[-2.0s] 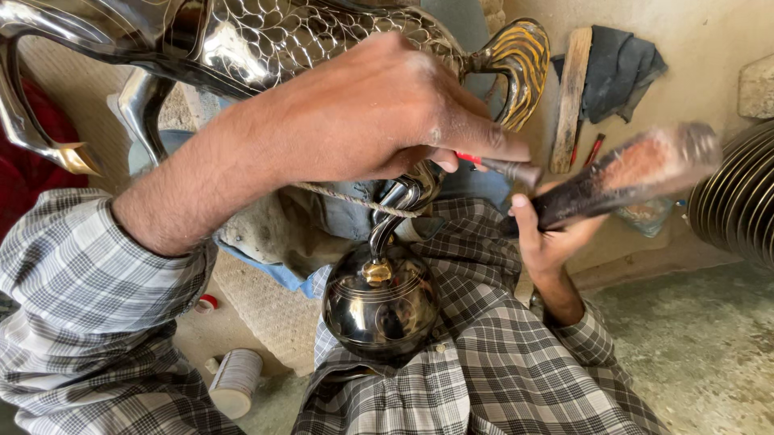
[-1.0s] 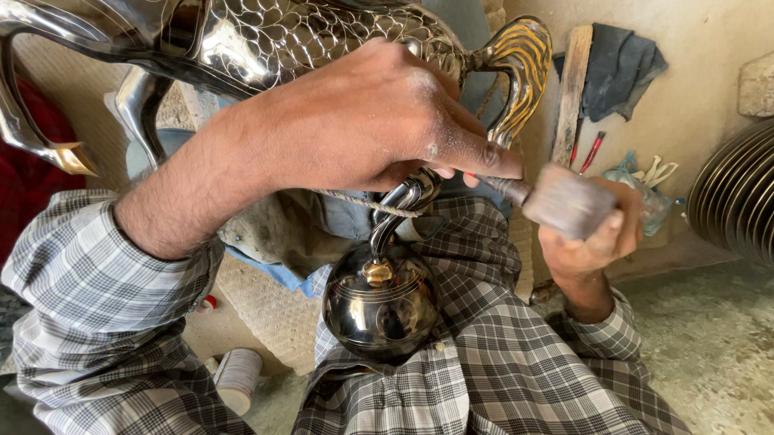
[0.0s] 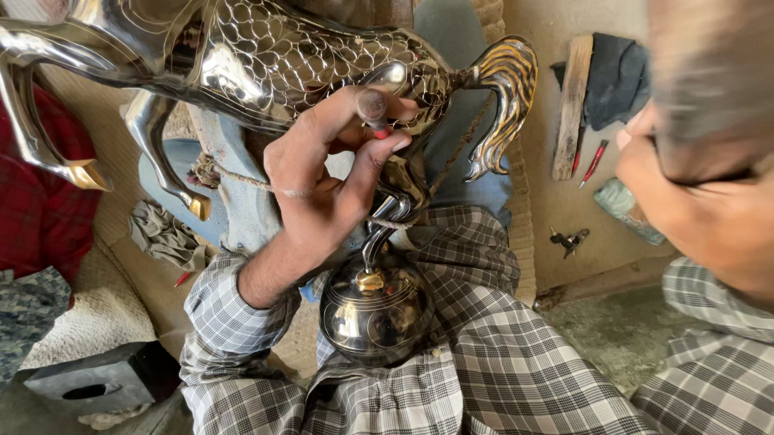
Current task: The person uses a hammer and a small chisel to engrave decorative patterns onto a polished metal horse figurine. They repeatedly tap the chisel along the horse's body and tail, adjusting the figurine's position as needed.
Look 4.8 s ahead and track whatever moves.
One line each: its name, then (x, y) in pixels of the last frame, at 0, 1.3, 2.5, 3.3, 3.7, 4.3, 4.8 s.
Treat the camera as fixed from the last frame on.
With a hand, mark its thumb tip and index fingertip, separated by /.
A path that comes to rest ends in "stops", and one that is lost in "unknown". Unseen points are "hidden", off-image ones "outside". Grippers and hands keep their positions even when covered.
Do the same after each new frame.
wooden block mallet: (711, 103) (609, 187) (509, 194) stops
small chisel with red-taped shaft: (377, 118) (469, 115) (447, 115) (443, 128) (451, 143) (451, 133) (446, 134)
left hand: (394, 135)/(377, 95) (400, 130)/(471, 102) (444, 325)/(435, 293) stops
right hand: (625, 139)/(661, 81) (548, 194)/(598, 165) (414, 140)/(388, 141) (411, 146)/(395, 129) (402, 141)/(393, 128) (420, 147)/(391, 142) (413, 143)/(392, 143)

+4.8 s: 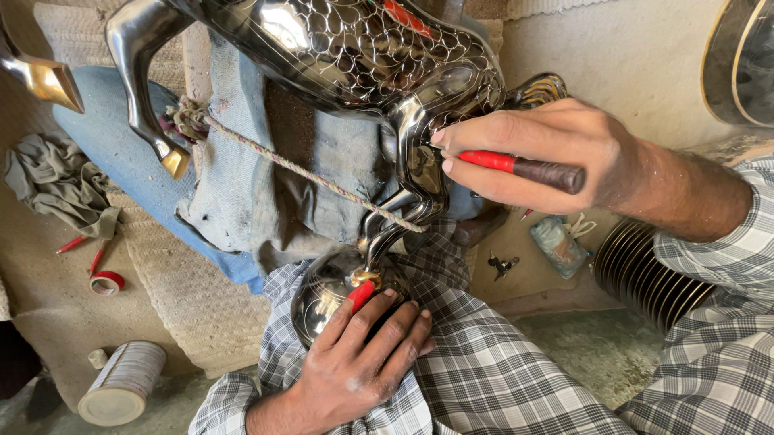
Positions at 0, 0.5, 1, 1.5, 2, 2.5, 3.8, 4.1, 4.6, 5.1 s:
wooden block mallet: (479, 225) (479, 225) (479, 225) (479, 225) (479, 225) (455, 233) (576, 271) (593, 279) (541, 205) (550, 157)
small chisel with red-taped shaft: (510, 164) (511, 175) (516, 194) (531, 145) (448, 295) (491, 129) (511, 209) (524, 196) (515, 181) (470, 146)
polished metal horse figurine: (345, 54) (345, 52) (348, 56) (354, 53) (370, 36) stops
left hand: (428, 342)/(426, 312) (429, 343)/(425, 314) (428, 338)/(422, 320) (421, 339)/(420, 325) (434, 290)/(447, 270) (496, 139)/(525, 112) (458, 172)/(532, 195) (448, 168)/(557, 180) (448, 154)/(543, 166) (470, 146)/(490, 123)
right hand: (470, 164)/(454, 158) (468, 163)/(455, 158) (466, 172)/(461, 169) (464, 171)/(457, 167) (418, 307)/(419, 305) (476, 242)/(482, 206) (517, 243)/(576, 250) (536, 235)/(575, 234) (545, 221)/(627, 217) (577, 205)/(641, 186)

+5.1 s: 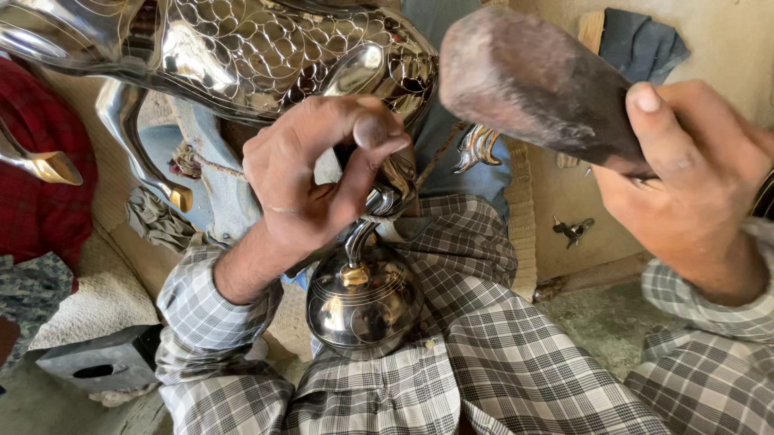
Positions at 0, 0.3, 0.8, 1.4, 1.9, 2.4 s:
wooden block mallet: (544, 97) (700, 107) (581, 94) (559, 107) (589, 148) (627, 248)
small chisel with red-taped shaft: (371, 135) (355, 147) (404, 135) (433, 132) (490, 147) (475, 184)
left hand: (388, 130)/(365, 109) (379, 144)/(349, 130) (393, 135)/(397, 113) (392, 127)/(431, 117) (427, 142)/(512, 130) (429, 162)/(494, 161)
right hand: (611, 143)/(646, 108) (616, 135)/(641, 94) (631, 155)/(665, 124) (610, 153)/(660, 125) (545, 193)/(602, 151) (540, 189)/(585, 193)

